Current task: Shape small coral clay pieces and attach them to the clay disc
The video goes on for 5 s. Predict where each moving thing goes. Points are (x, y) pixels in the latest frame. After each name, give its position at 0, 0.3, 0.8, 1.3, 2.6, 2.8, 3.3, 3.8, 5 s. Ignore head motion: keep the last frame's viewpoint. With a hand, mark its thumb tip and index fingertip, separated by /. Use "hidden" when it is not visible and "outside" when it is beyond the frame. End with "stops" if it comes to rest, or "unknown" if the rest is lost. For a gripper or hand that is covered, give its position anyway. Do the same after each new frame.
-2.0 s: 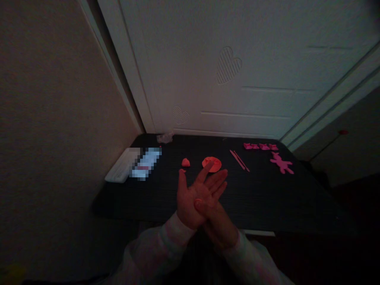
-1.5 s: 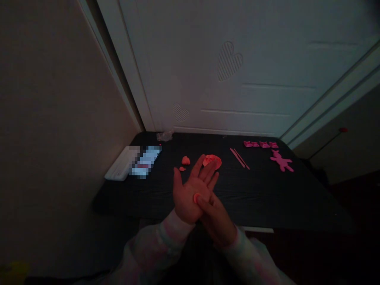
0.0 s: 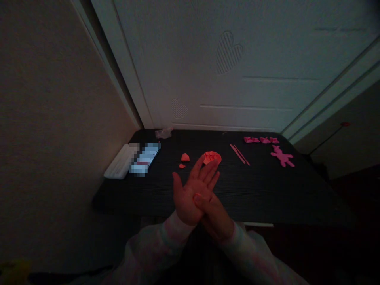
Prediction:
small flattened coral clay piece: (197, 197) (197, 197) (191, 191) (202, 186) (205, 184) stops
left hand: (173, 169)/(204, 155) (172, 171)/(206, 157) (171, 165)/(193, 151) (180, 165)/(196, 161) (206, 182)/(207, 182) (207, 183)/(207, 184) (211, 186)/(211, 186) (211, 187)/(212, 185) (208, 185)/(209, 186)
right hand: (197, 195)/(195, 173) (197, 197)/(194, 176) (206, 189)/(207, 174) (204, 185)/(202, 185) (207, 186)/(204, 186) (207, 185)/(206, 181) (212, 182)/(210, 183) (209, 184)/(207, 185) (208, 183)/(206, 186)

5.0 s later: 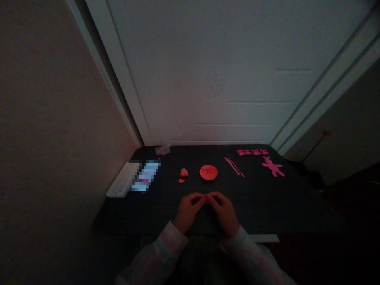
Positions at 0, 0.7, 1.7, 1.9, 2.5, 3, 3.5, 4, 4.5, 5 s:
left hand: (207, 199)/(208, 200) (208, 200)/(211, 202) (207, 200)/(208, 199) (207, 200)/(207, 200) (208, 202)/(208, 203) (201, 203)/(201, 196) (203, 204)/(205, 200) (204, 203)/(202, 198) (204, 204)/(202, 199) (204, 204)/(205, 198)
right hand: (207, 197)/(205, 200) (208, 197)/(206, 201) (207, 199)/(206, 198) (207, 199)/(207, 202) (212, 198)/(211, 194) (207, 204)/(204, 201) (207, 203)/(207, 201) (207, 204)/(208, 203) (208, 204)/(210, 200) (207, 204)/(205, 198)

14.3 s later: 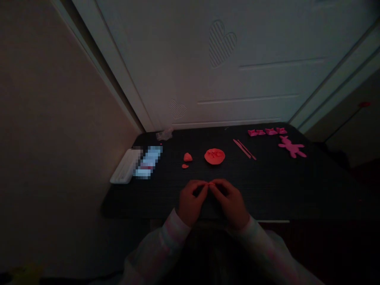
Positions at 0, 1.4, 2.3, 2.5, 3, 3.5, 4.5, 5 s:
left hand: (207, 187)/(209, 185) (204, 185)/(205, 183) (207, 182)/(207, 181) (208, 182)/(209, 180) (210, 182)/(212, 178) (204, 182)/(204, 181) (202, 183)/(201, 182) (203, 184)/(201, 181)

